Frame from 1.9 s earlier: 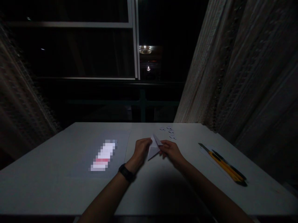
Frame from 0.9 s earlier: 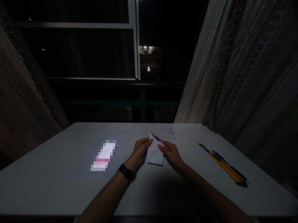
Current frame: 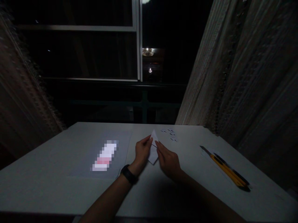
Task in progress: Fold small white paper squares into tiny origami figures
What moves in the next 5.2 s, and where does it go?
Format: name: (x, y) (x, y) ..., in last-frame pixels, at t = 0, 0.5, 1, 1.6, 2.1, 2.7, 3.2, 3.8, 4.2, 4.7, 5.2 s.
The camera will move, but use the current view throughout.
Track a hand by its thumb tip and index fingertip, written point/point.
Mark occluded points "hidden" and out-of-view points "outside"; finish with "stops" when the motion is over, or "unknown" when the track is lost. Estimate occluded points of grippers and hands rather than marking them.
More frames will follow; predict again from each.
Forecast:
folded white paper: (153, 149) (153, 150) (161, 154) (162, 157) (161, 158) (161, 157) (161, 159) (160, 157) (160, 156) (161, 157) (161, 159)
left hand: (154, 140)/(153, 136) (152, 139)/(152, 137) (162, 148)/(165, 145) (163, 149)/(166, 150) (164, 149)/(165, 147) (162, 150)/(164, 147) (164, 150)/(164, 149) (163, 149)/(164, 146) stops
right hand: (159, 153)/(156, 142) (158, 153)/(159, 140) (166, 143)/(166, 147) (167, 147)/(167, 147) (167, 147)/(167, 146) (166, 146)/(166, 147) (166, 146)/(167, 147) (166, 144)/(166, 141) (165, 144)/(165, 147) (165, 143)/(166, 148) (164, 143)/(168, 149)

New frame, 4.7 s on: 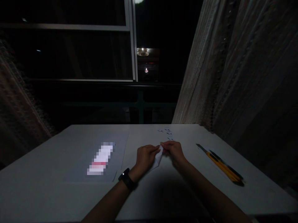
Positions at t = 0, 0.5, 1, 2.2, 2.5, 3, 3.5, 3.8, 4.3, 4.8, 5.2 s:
folded white paper: (158, 157) (158, 160) (156, 159) (152, 155) (152, 155) (150, 155) (152, 164) (154, 162) (158, 165) (168, 171) (175, 174)
left hand: (159, 149)/(161, 148) (160, 149)/(160, 147) (157, 147)/(157, 144) (151, 143)/(150, 141) (150, 142)/(149, 140) (150, 142)/(148, 140) (153, 142)/(151, 146) (157, 147)/(155, 148) (156, 149)/(154, 142) (159, 160)/(161, 162) (159, 166)/(159, 171)
right hand: (161, 143)/(163, 148) (160, 144)/(165, 150) (158, 145)/(160, 151) (155, 149)/(156, 157) (154, 150)/(155, 157) (153, 152)/(155, 158) (154, 158)/(157, 162) (156, 153)/(158, 158) (158, 156)/(160, 160) (165, 165)/(165, 166) (166, 168)/(164, 168)

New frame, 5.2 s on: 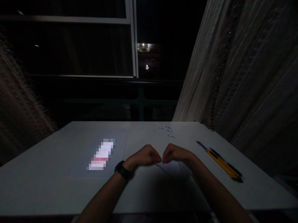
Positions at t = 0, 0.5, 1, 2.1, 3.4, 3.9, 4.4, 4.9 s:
folded white paper: (174, 170) (182, 172) (171, 162) (154, 155) (157, 147) (155, 145) (155, 151) (154, 150)
left hand: (159, 162)/(158, 166) (160, 162)/(161, 166) (160, 145)/(157, 152) (152, 139)/(152, 143) (151, 136)/(155, 141) (155, 141)/(155, 139) (156, 146)/(156, 143) (154, 146)/(156, 141)
right hand: (165, 163)/(163, 163) (172, 162)/(171, 163) (162, 151)/(163, 152) (161, 150)/(161, 154) (160, 141)/(159, 141) (162, 141)/(160, 142) (160, 146)/(160, 138) (165, 146)/(161, 142)

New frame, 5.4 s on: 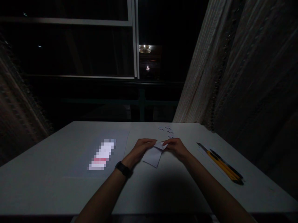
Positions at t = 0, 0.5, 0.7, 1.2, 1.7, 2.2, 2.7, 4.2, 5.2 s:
folded white paper: (155, 154) (157, 154) (158, 155) (156, 152) (158, 155) (159, 156) (158, 155) (158, 149) (158, 157)
left hand: (155, 144)/(157, 143) (158, 146)/(159, 148) (159, 147)/(160, 150) (155, 143)/(156, 144) (156, 144)/(157, 146) (156, 144)/(155, 151) (157, 147)/(156, 147) (156, 143)/(157, 138) (159, 147)/(158, 146)
right hand: (164, 146)/(163, 145) (162, 145)/(162, 134) (161, 147)/(160, 139) (162, 141)/(163, 147) (160, 144)/(159, 146) (160, 143)/(160, 146) (159, 144)/(159, 147) (161, 142)/(162, 151) (160, 145)/(161, 147)

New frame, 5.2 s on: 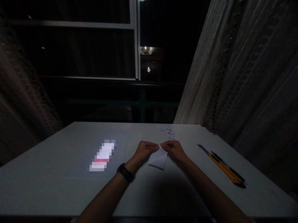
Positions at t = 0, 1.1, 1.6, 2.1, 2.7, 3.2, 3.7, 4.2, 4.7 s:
folded white paper: (158, 157) (159, 156) (159, 158) (159, 159) (159, 159) (160, 161) (159, 160) (158, 158) (155, 152)
left hand: (159, 148)/(159, 147) (159, 146)/(161, 146) (160, 149)/(162, 149) (159, 149)/(162, 151) (160, 149)/(162, 151) (160, 151)/(161, 153) (159, 150)/(160, 151) (161, 152)/(161, 147) (159, 147)/(156, 140)
right hand: (161, 145)/(161, 148) (161, 148)/(161, 141) (160, 154)/(159, 146) (159, 154)/(160, 147) (160, 155)/(160, 148) (160, 156)/(159, 149) (161, 153)/(159, 148) (161, 149)/(160, 145) (161, 144)/(162, 146)

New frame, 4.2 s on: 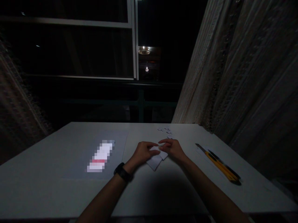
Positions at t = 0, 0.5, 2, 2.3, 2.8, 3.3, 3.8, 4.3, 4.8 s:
folded white paper: (156, 158) (153, 152) (152, 152) (153, 152) (156, 154) (154, 155) (152, 156) (152, 156) (152, 159)
left hand: (159, 152)/(159, 147) (157, 147)/(154, 140) (155, 144)/(154, 141) (153, 143)/(155, 142) (155, 143)/(155, 148) (154, 142)/(154, 148) (153, 142)/(151, 147) (155, 142)/(153, 149) (157, 144)/(154, 151)
right hand: (159, 149)/(159, 145) (159, 144)/(160, 147) (162, 143)/(160, 141) (161, 146)/(159, 141) (161, 146)/(158, 143) (160, 149)/(156, 146) (156, 150)/(152, 146) (156, 149)/(157, 147) (156, 150)/(159, 152)

